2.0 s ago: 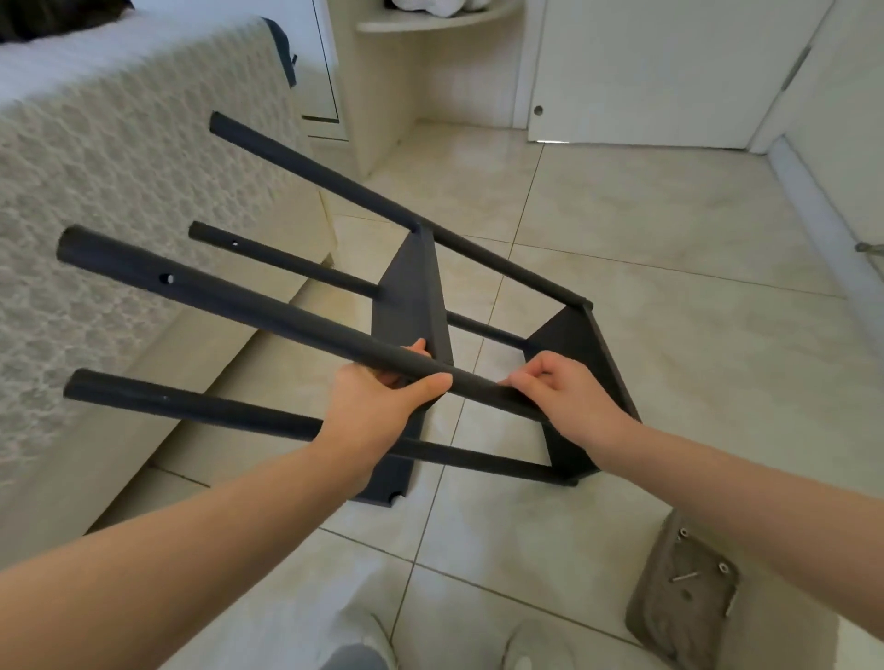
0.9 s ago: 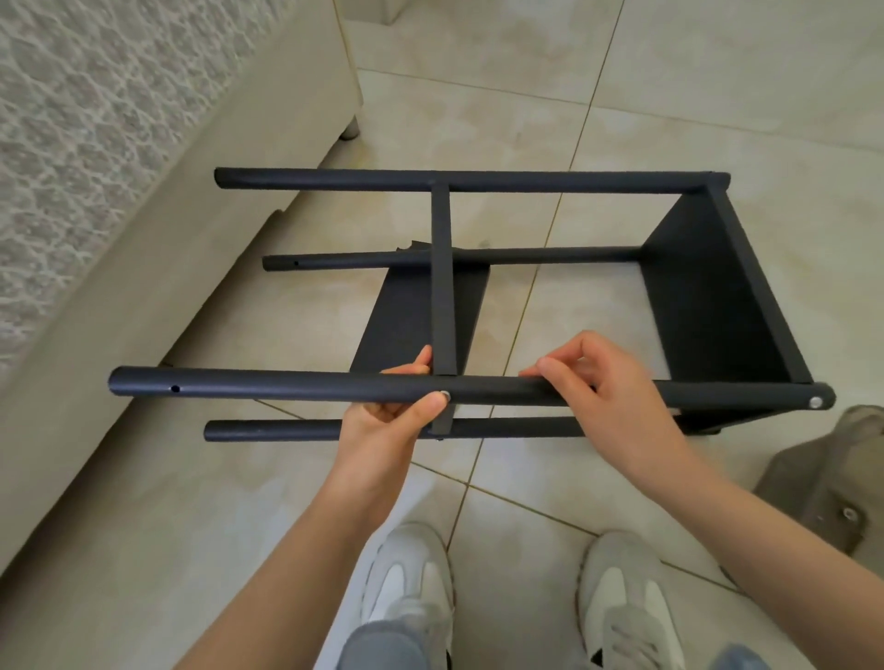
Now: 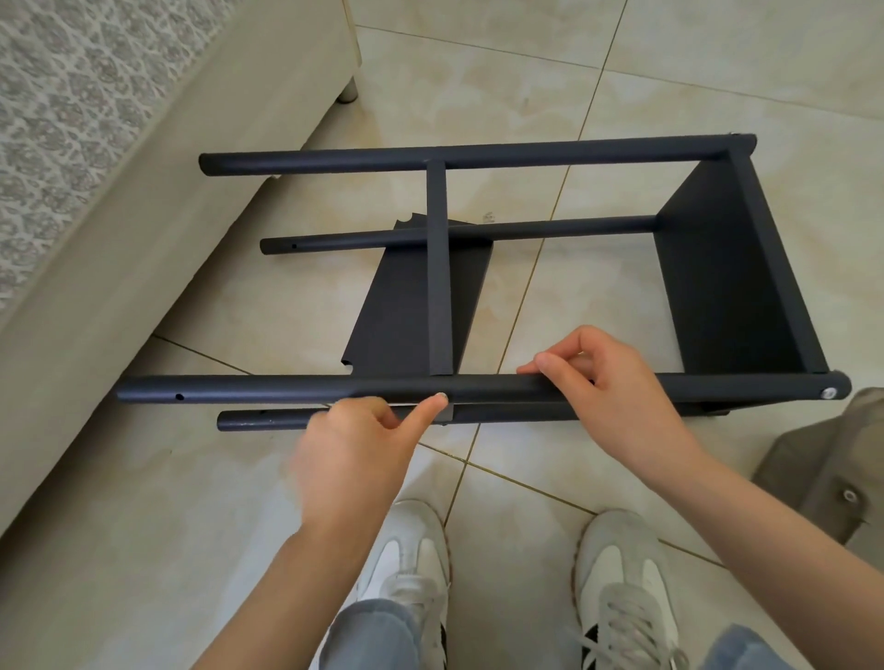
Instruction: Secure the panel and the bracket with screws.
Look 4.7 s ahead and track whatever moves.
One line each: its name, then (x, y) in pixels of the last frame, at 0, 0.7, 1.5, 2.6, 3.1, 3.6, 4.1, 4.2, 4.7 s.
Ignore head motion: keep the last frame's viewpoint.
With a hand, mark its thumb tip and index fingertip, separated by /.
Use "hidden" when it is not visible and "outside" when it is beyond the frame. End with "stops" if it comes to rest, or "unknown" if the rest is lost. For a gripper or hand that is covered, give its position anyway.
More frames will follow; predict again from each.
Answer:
left hand: (448, 396)/(401, 451) (450, 394)/(466, 321) stops
right hand: (535, 352)/(539, 365) (533, 353)/(540, 364) (456, 361)/(450, 363) (445, 377)/(436, 391) (447, 373)/(442, 382) (450, 376)/(444, 388) (446, 378)/(439, 391) (444, 378)/(435, 391) (449, 376)/(443, 388)

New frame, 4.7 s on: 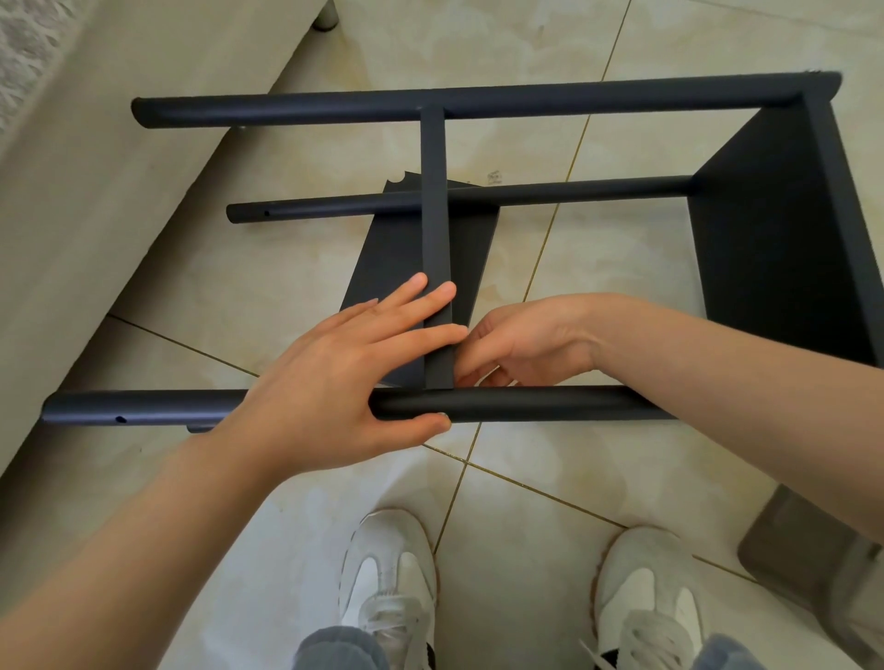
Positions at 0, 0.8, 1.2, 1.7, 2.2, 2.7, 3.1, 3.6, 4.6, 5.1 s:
black metal shelf rack: (439, 257) (439, 257) (439, 257) (439, 257) (439, 257) (439, 257) (439, 257) (439, 257) (442, 284) (454, 275)
left hand: (449, 417)/(465, 323) (451, 418)/(466, 324) (449, 417)/(465, 323) (449, 417)/(467, 323) (448, 417)/(466, 324) (448, 415)/(466, 322) (448, 415)/(466, 322) (453, 418)/(471, 313) (349, 395)/(358, 385) (364, 372)/(351, 357)
right hand: (448, 381)/(440, 396) (448, 381)/(441, 394) (446, 377)/(438, 392) (448, 382)/(440, 391) (451, 386)/(444, 397) (444, 385)/(430, 399) (452, 389)/(439, 406) (461, 384)/(453, 401) (536, 402)/(506, 362) (573, 381)/(541, 357)

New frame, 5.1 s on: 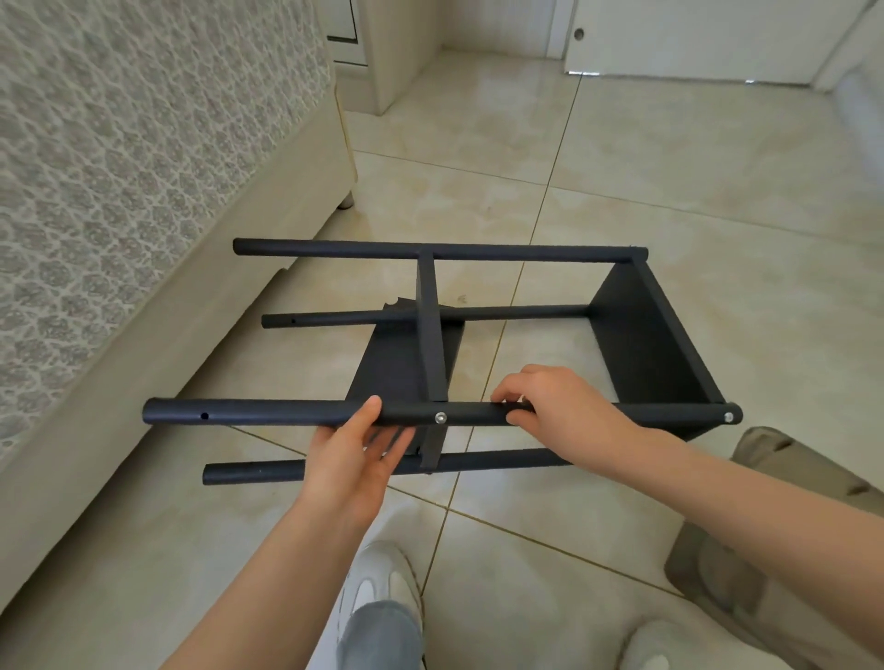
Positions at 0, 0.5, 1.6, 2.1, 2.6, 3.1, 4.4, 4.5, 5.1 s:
black metal shelf rack: (434, 352) (456, 320) (613, 231) (618, 252) (684, 245) (683, 245) (670, 260) (668, 263) (664, 264)
left hand: (381, 404)/(372, 398) (410, 324)/(389, 309) (585, 256)/(568, 203) (613, 314)/(618, 260) (634, 223)/(654, 158) (510, 176)/(500, 137) (768, 415)/(800, 335) (783, 402)/(821, 316) (835, 417)/(806, 324)
right hand: (505, 407)/(488, 397) (552, 388)/(524, 365) (726, 299)/(717, 275) (837, 163)/(846, 130) outside outside outside outside outside

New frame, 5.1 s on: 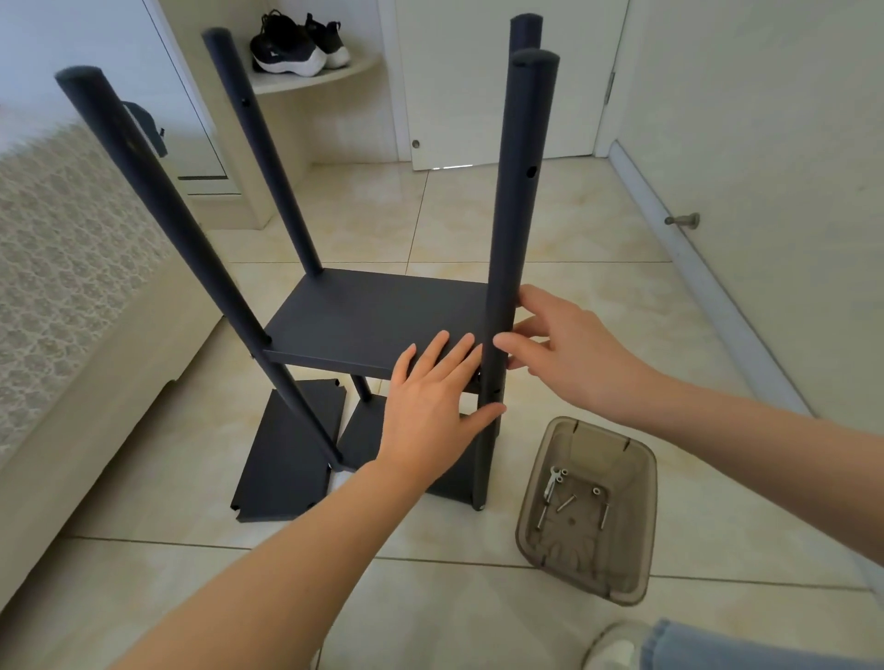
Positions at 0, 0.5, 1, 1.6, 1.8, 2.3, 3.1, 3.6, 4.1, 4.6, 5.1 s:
silver screw: (566, 503) (566, 503) (566, 503) (566, 503) (564, 496) (556, 478) (540, 441) (504, 404) (507, 402) (501, 395) (496, 397)
left hand: (502, 396)/(483, 343) (497, 389)/(477, 352) (493, 388)/(473, 357) (491, 387)/(470, 363) (492, 386)/(470, 362) (491, 388)/(470, 364) (499, 395)/(475, 358) (484, 396)/(470, 358) (445, 388)/(440, 399) (463, 370)/(466, 373) (465, 374)/(468, 376)
right hand: (496, 328)/(488, 297) (539, 404)/(533, 396) (567, 508)/(569, 507) (583, 506)/(567, 494) (574, 506)/(556, 493) (573, 529)/(552, 523) (543, 456)/(535, 460) (518, 422)/(511, 424) (523, 423)/(515, 424) (511, 412)/(506, 414) (502, 405)/(501, 405)

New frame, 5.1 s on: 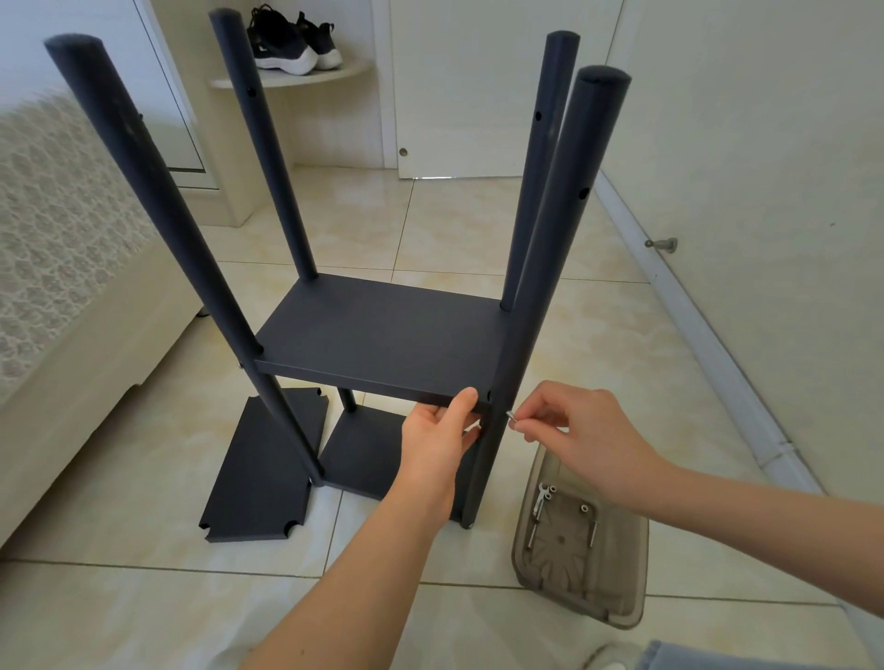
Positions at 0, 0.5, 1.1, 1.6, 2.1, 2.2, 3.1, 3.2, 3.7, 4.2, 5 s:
left hand: (472, 390)/(474, 392) (471, 386)/(473, 389) (471, 385)/(469, 386) (471, 387)/(473, 389) (465, 382)/(471, 391) (463, 381)/(469, 390) (467, 375)/(471, 379) (468, 376)/(470, 379) (468, 377)/(468, 378) (466, 382)/(467, 379) (465, 378)/(471, 369)
right hand: (513, 424)/(515, 424) (515, 420)/(521, 425) (512, 420)/(516, 425) (514, 420)/(512, 414) (512, 415)/(512, 417) (511, 413)/(511, 415) (507, 422)/(519, 423) (504, 421)/(524, 410) (493, 418)/(495, 373) (502, 414)/(514, 388) (497, 411)/(503, 386)

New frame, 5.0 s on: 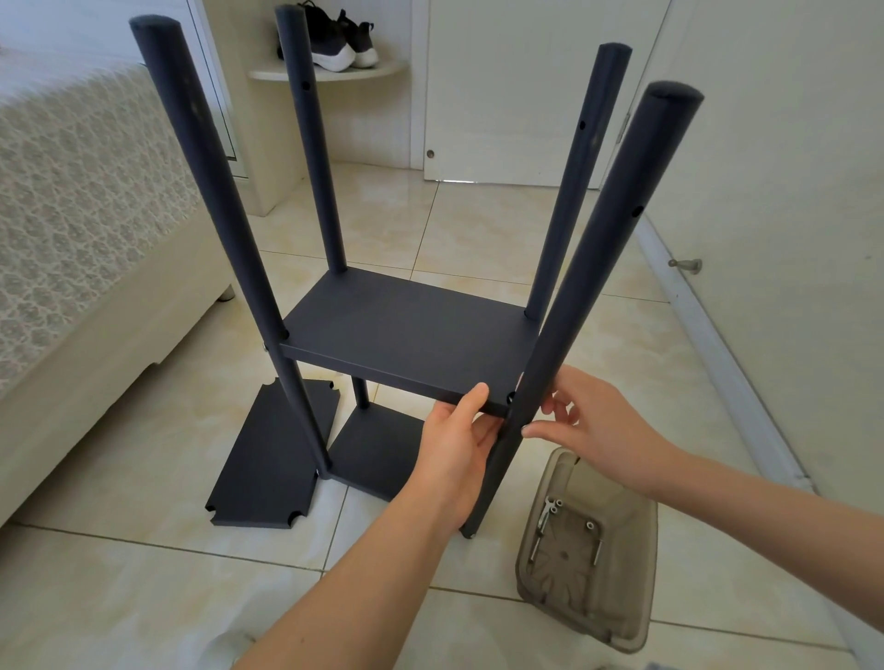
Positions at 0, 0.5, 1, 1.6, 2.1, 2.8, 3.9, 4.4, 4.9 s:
black metal shelf rack: (410, 334) (411, 334) (410, 337) (409, 338) (409, 333) (411, 330) (434, 334) stops
left hand: (487, 384)/(493, 375) (484, 381)/(497, 373) (491, 389)/(493, 387) (484, 409)/(432, 382) (537, 420)/(508, 383) (531, 405)/(519, 351) (524, 406)/(503, 375) (524, 407)/(505, 370) (534, 410)/(507, 376)
right hand: (517, 419)/(524, 395) (513, 423)/(516, 397) (517, 419)/(527, 391) (512, 421)/(514, 365) (518, 416)/(514, 362) (515, 368)/(504, 387) (561, 517)/(559, 524) (563, 513)/(557, 511) (560, 513)/(560, 523)

